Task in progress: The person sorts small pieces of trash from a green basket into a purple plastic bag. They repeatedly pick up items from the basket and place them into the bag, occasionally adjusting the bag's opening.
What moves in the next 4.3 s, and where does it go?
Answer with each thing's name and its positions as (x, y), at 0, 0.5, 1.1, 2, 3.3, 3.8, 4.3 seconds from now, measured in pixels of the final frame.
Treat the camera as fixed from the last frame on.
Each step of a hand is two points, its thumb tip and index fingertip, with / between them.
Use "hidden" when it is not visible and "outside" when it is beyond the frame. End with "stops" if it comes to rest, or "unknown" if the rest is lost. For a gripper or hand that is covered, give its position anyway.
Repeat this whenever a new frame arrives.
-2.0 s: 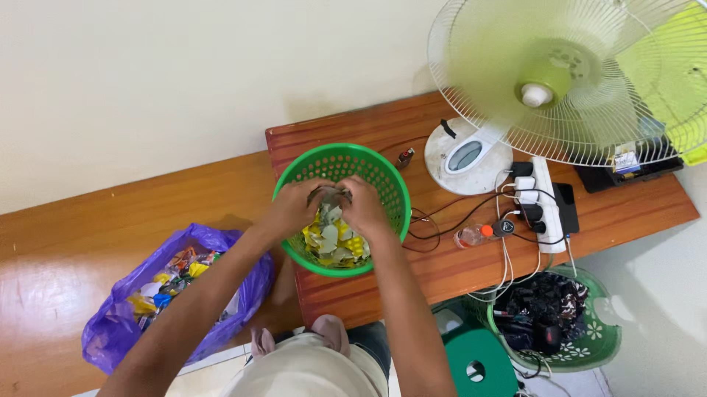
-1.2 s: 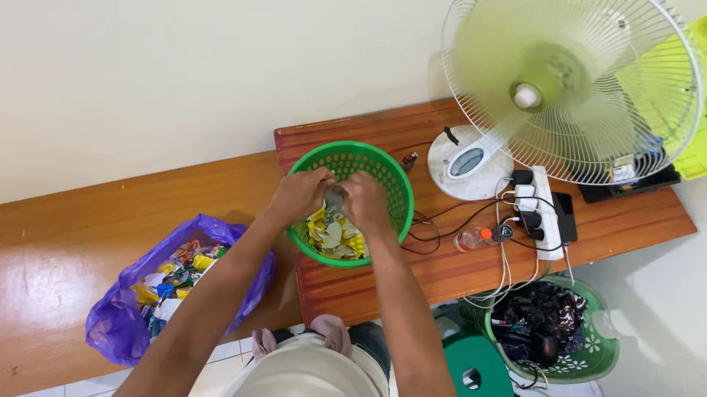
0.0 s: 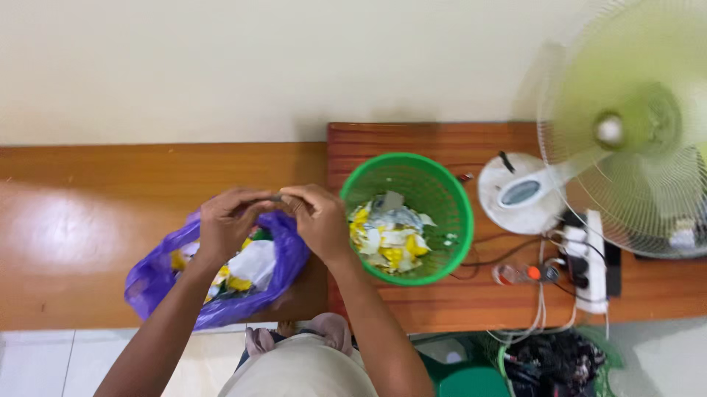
white paper strip: hidden hidden hidden hidden (417, 208) (424, 212) (433, 221)
left hand: (267, 203)/(267, 192) (195, 247)/(182, 227) (320, 201)/(321, 178) (390, 196)/(401, 180) (395, 204)/(398, 201) (394, 214)/(400, 200) (432, 232)/(420, 229)
right hand: (285, 197)/(287, 191) (211, 222)/(206, 214) (352, 184)/(350, 171) (402, 229)/(398, 220) (442, 213)/(446, 209) (449, 208)/(440, 209) (455, 182)/(447, 179)

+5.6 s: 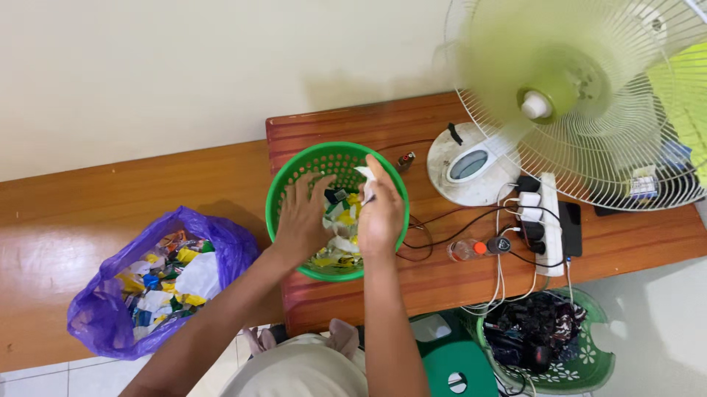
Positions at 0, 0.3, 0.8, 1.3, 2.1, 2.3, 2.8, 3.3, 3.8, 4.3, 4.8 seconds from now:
white paper strip: (367, 183) (344, 183) (156, 250) hidden hidden hidden hidden hidden hidden hidden hidden
yellow wrapper scrap: hidden hidden hidden hidden hidden hidden hidden hidden (347, 200) (264, 219) (151, 265)
left hand: (337, 230)/(331, 177) (334, 223)/(325, 174) (155, 259)/(151, 245) (163, 293)/(141, 264) (241, 241)/(226, 199) (293, 211)/(302, 185) (319, 202)/(332, 181) (318, 205)/(330, 189) (336, 205)/(336, 194) (253, 219)/(252, 207) (139, 278)/(139, 269)
right hand: (376, 180)/(374, 159) (342, 190)/(348, 177) (166, 255)/(158, 246) (95, 283)/(91, 266) (265, 217)/(273, 184) (321, 200)/(324, 169) (361, 238)/(351, 221) (360, 218)/(355, 208) (343, 202)/(342, 197) (253, 212)/(257, 206) (149, 269)/(148, 269)

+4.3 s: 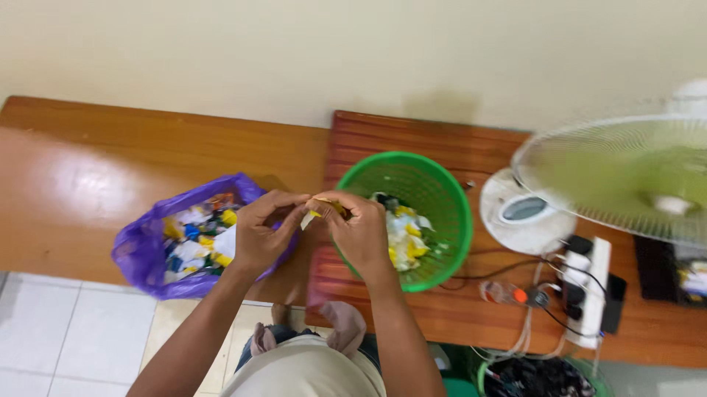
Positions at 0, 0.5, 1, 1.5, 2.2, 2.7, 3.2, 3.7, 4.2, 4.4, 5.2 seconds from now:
yellow wrapper scrap: (317, 212) (183, 225) hidden hidden hidden hidden hidden hidden hidden hidden hidden
crumpled white paper scrap: hidden hidden hidden hidden hidden (379, 207) (396, 209) (399, 210) (411, 205) (399, 210) (277, 220)
left hand: (304, 208)/(306, 196) (170, 234)/(172, 225) (153, 241)/(138, 215) (267, 228)/(245, 175) (386, 223)/(390, 207) (389, 213)/(397, 190) (395, 214)/(396, 205) (384, 209)/(382, 209) (395, 227)/(402, 185) (388, 227)/(397, 200) (249, 227)/(251, 219)
right hand: (311, 203)/(315, 197) (181, 228)/(180, 228) (181, 249)/(179, 214) (263, 212)/(283, 166) (386, 245)/(386, 232) (382, 219)/(379, 205) (403, 211)/(403, 207) (416, 214)/(416, 214) (419, 197)/(421, 193) (407, 202)/(409, 196) (281, 213)/(275, 207)

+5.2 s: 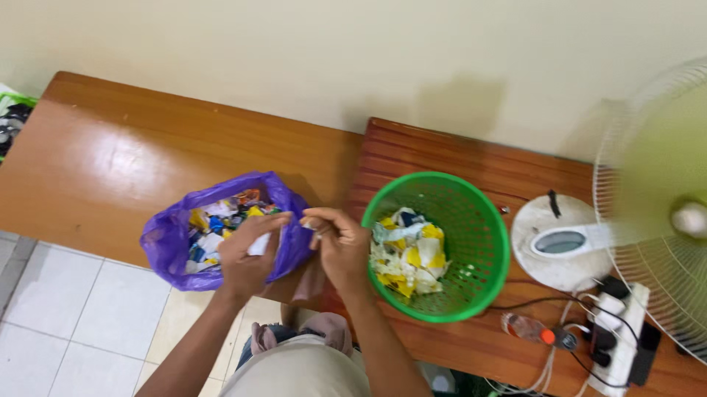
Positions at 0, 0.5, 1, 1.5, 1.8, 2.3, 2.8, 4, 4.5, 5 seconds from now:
purple plastic bag: (225, 230) (225, 230) (227, 224) (223, 224) (221, 215) stops
small yellow scrap: hidden hidden hidden hidden hidden hidden hidden (427, 230) (452, 214) (324, 217)
left hand: (279, 227)/(282, 220) (165, 251)/(153, 235) (150, 233)/(145, 199) (159, 235)/(150, 195) (197, 211)/(177, 167) (383, 205)/(407, 191) (403, 212)/(422, 207) (413, 225)/(423, 220) (427, 231)/(439, 204) (311, 220)/(312, 212)
right hand: (313, 217)/(307, 211) (231, 235)/(232, 202) (276, 232)/(278, 206) (252, 232)/(248, 214) (208, 206)/(213, 175) (426, 224)/(430, 202) (422, 245)/(425, 237) (439, 236)/(439, 232) (453, 220)/(461, 210) (337, 227)/(340, 216)

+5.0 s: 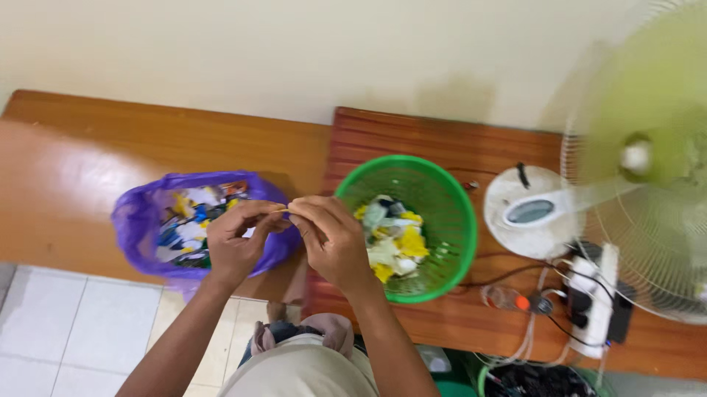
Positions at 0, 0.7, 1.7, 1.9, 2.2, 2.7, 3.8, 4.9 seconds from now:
left hand: (275, 215)/(275, 207) (183, 256)/(175, 239) (370, 221)/(381, 203) (367, 232)/(389, 198) (355, 235)/(368, 218) (354, 223)/(360, 215) (376, 209)/(381, 198) (387, 183)/(391, 179)
right hand: (293, 217)/(294, 206) (156, 233)/(150, 221) (392, 220)/(392, 202) (394, 219)/(395, 204) (391, 234)/(388, 215) (388, 249)/(383, 238) (388, 219)/(387, 211) (397, 195)/(398, 187)

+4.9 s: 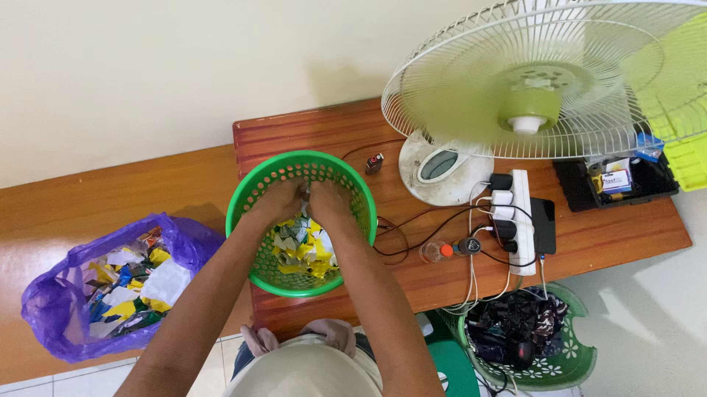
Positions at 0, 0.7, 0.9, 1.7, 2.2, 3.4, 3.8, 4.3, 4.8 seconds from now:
white printed paper scrap: (305, 201) (300, 204) (306, 196) (320, 213) (292, 222) (26, 312) hidden hidden hidden
left hand: (299, 198)/(304, 192) (300, 190)/(300, 181) (302, 188)/(305, 185) (281, 212)/(279, 210) (284, 202)/(291, 202) (18, 320)/(8, 313) (60, 327)/(56, 301) (91, 258)/(87, 235) (258, 228)/(267, 219)
right hand: (312, 206)/(312, 197) (313, 163)/(315, 162) (316, 163)/(317, 163) (329, 200)/(327, 197) (296, 214)/(300, 203) (35, 312)/(44, 305) (41, 315)/(40, 301) (69, 285)/(70, 268) (284, 224)/(285, 219)

